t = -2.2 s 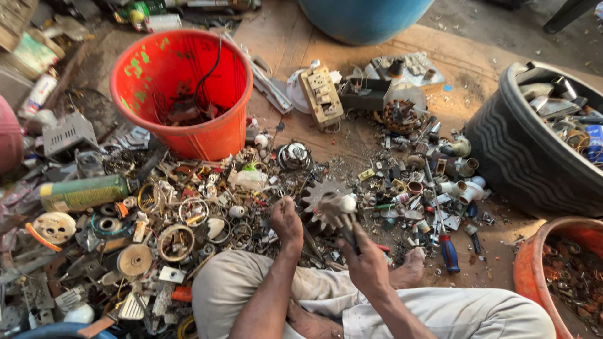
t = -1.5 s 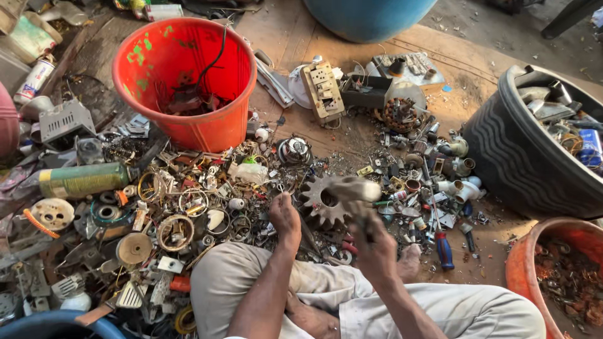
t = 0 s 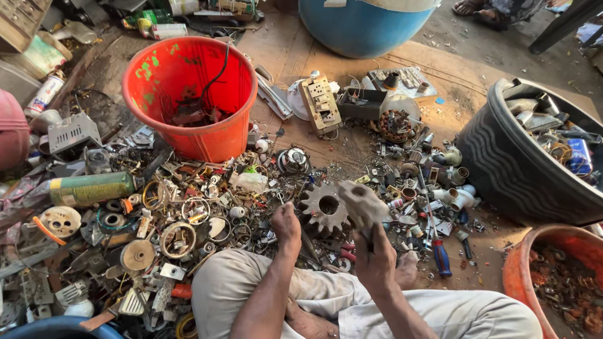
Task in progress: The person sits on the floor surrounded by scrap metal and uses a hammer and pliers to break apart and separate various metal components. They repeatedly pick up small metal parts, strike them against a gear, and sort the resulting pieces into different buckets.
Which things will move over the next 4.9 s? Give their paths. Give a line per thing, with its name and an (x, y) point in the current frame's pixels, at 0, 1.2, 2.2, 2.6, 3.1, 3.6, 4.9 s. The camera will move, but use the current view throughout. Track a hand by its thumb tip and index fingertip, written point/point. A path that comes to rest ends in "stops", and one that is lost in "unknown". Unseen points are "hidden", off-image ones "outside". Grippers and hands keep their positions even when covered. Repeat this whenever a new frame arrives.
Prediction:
metal hammer: (367, 222) (348, 235) (353, 251) (354, 251) (348, 244) (337, 226) (339, 225)
small thin metal part: (281, 200) (307, 216) (314, 215) (308, 214) (316, 219) (314, 216) (304, 215)
left hand: (288, 204)/(295, 212) (312, 220)/(312, 214) (308, 211)/(307, 207) (308, 215)/(304, 212) (311, 216)/(309, 210) (310, 212)/(309, 212) (305, 214)/(303, 212)
right hand: (355, 235)/(361, 221) (344, 241)/(347, 228) (354, 245)/(349, 255) (354, 245)/(350, 255) (345, 245)/(346, 238) (335, 240)/(343, 222) (337, 238)/(345, 217)

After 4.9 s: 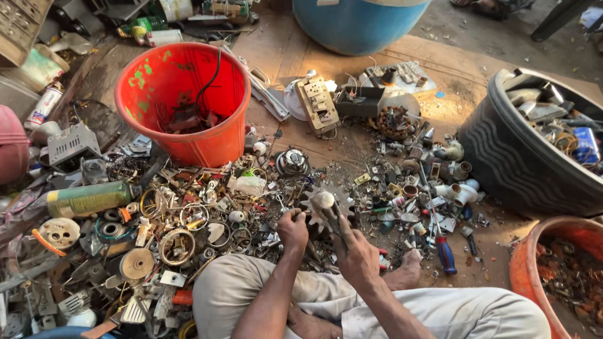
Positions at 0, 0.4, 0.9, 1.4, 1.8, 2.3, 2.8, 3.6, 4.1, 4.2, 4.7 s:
metal hammer: (335, 224) (328, 220) (348, 250) (343, 248) (334, 250) (343, 252) stops
small thin metal part: (301, 214) (303, 212) (311, 218) (291, 211) (278, 207) (278, 208) (280, 213) (370, 273) hidden hidden hidden
left hand: (302, 213)/(300, 212) (303, 213)/(300, 210) (305, 217)/(305, 212) (295, 209)/(295, 208) (284, 208)/(285, 206) (285, 208)/(288, 206) (288, 216)/(288, 214) (379, 289)/(379, 279) (323, 247)/(320, 241) (298, 239)/(295, 232) (289, 222)/(279, 227)
right hand: (334, 237)/(341, 216) (331, 234)/(335, 212) (346, 249)/(341, 246) (339, 242)/(345, 230) (307, 216)/(310, 215) (306, 213)/(308, 212) (311, 248)/(309, 243) (363, 258)/(356, 255) (482, 241)/(472, 237) (540, 242)/(526, 240) (425, 202)/(421, 201)

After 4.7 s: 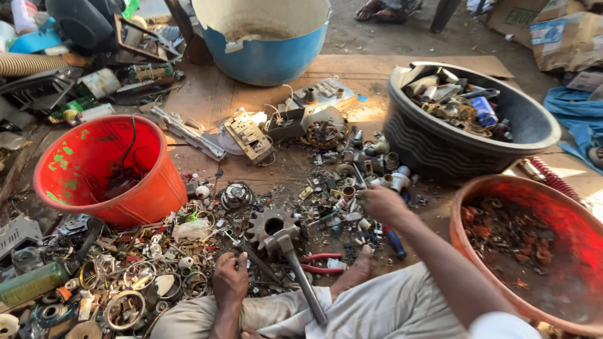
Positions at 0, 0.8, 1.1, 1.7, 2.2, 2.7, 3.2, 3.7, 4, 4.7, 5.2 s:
red-handled pliers: (314, 264) (314, 264) (314, 264) (314, 264) (314, 264) (314, 264) (314, 264) (316, 276) (314, 267) (342, 250) outside
round brass fitting: hidden hidden (336, 187) (364, 184) (379, 203) (326, 301) (296, 303) (270, 298) (250, 298) (230, 300) (253, 306)
left hand: (244, 255)/(238, 262) (243, 251)/(239, 257) (244, 251)/(239, 256) (245, 254)/(242, 259) (247, 268)/(246, 272) (318, 276)/(336, 275) (268, 282)/(297, 280) (232, 288)/(267, 279) (209, 290)/(248, 271) (191, 284)/(242, 273) (214, 293)/(277, 287)
right hand: (366, 201)/(364, 201) (345, 190)/(346, 187) (336, 184)/(339, 183) (372, 179)/(370, 177) (383, 197)/(380, 195) (332, 292)/(325, 279) (358, 280)/(351, 276) (318, 286)/(322, 277) (317, 276)/(314, 264) (350, 268)/(352, 268) outside

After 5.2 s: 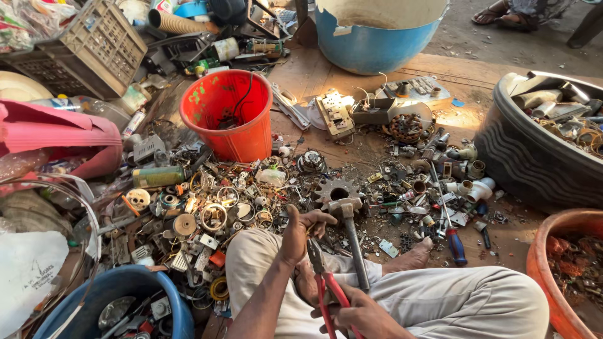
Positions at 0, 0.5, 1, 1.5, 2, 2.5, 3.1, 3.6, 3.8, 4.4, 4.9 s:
red-handled pliers: (326, 282) (333, 282) (338, 279) (340, 280) (346, 281) (339, 296) (346, 258) (350, 264) (352, 268) (437, 260) (357, 273)
round brass fitting: (312, 229) (319, 237) (324, 233) (312, 233) (322, 241) (316, 253) (292, 234) (299, 234) (304, 239) (317, 241) (322, 243)
left hand: (287, 206)/(333, 224) (300, 217)/(341, 237) (321, 224)/(335, 228) (308, 226)/(319, 227) (321, 240)/(328, 238) (317, 238)/(322, 246) (284, 226)/(298, 223) (300, 234)/(308, 229) (306, 242)/(314, 238) (324, 244)/(331, 240) (328, 246)/(333, 248)
right hand: (341, 320)/(320, 294) (348, 319)/(335, 299) (342, 303)/(338, 294) (348, 306)/(342, 297) (357, 325)/(353, 306) (362, 331)/(344, 318) (357, 280)/(351, 268) (357, 292)/(349, 282) (363, 291)/(355, 277) (431, 282)/(422, 269) (365, 298)/(360, 280)

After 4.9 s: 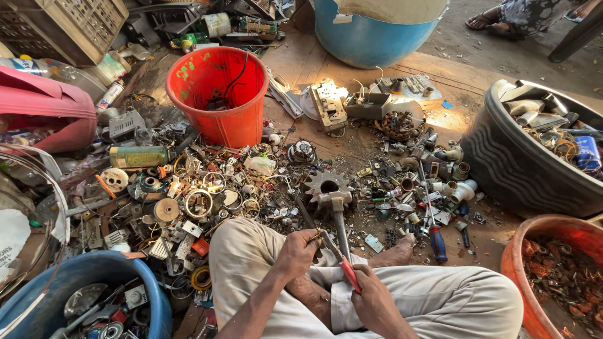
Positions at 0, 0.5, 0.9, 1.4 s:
red-handled pliers: (346, 267) (344, 268) (344, 275) (405, 234)
round brass fitting: (315, 236) (313, 239) (318, 240) (308, 251)
left hand: (322, 240)/(326, 242) (318, 242)/(322, 246) (316, 242)/(318, 243) (310, 253)/(317, 252)
right hand: (355, 293)/(351, 274) (354, 294)/(350, 278) (352, 302)/(346, 296) (396, 259)/(393, 245)

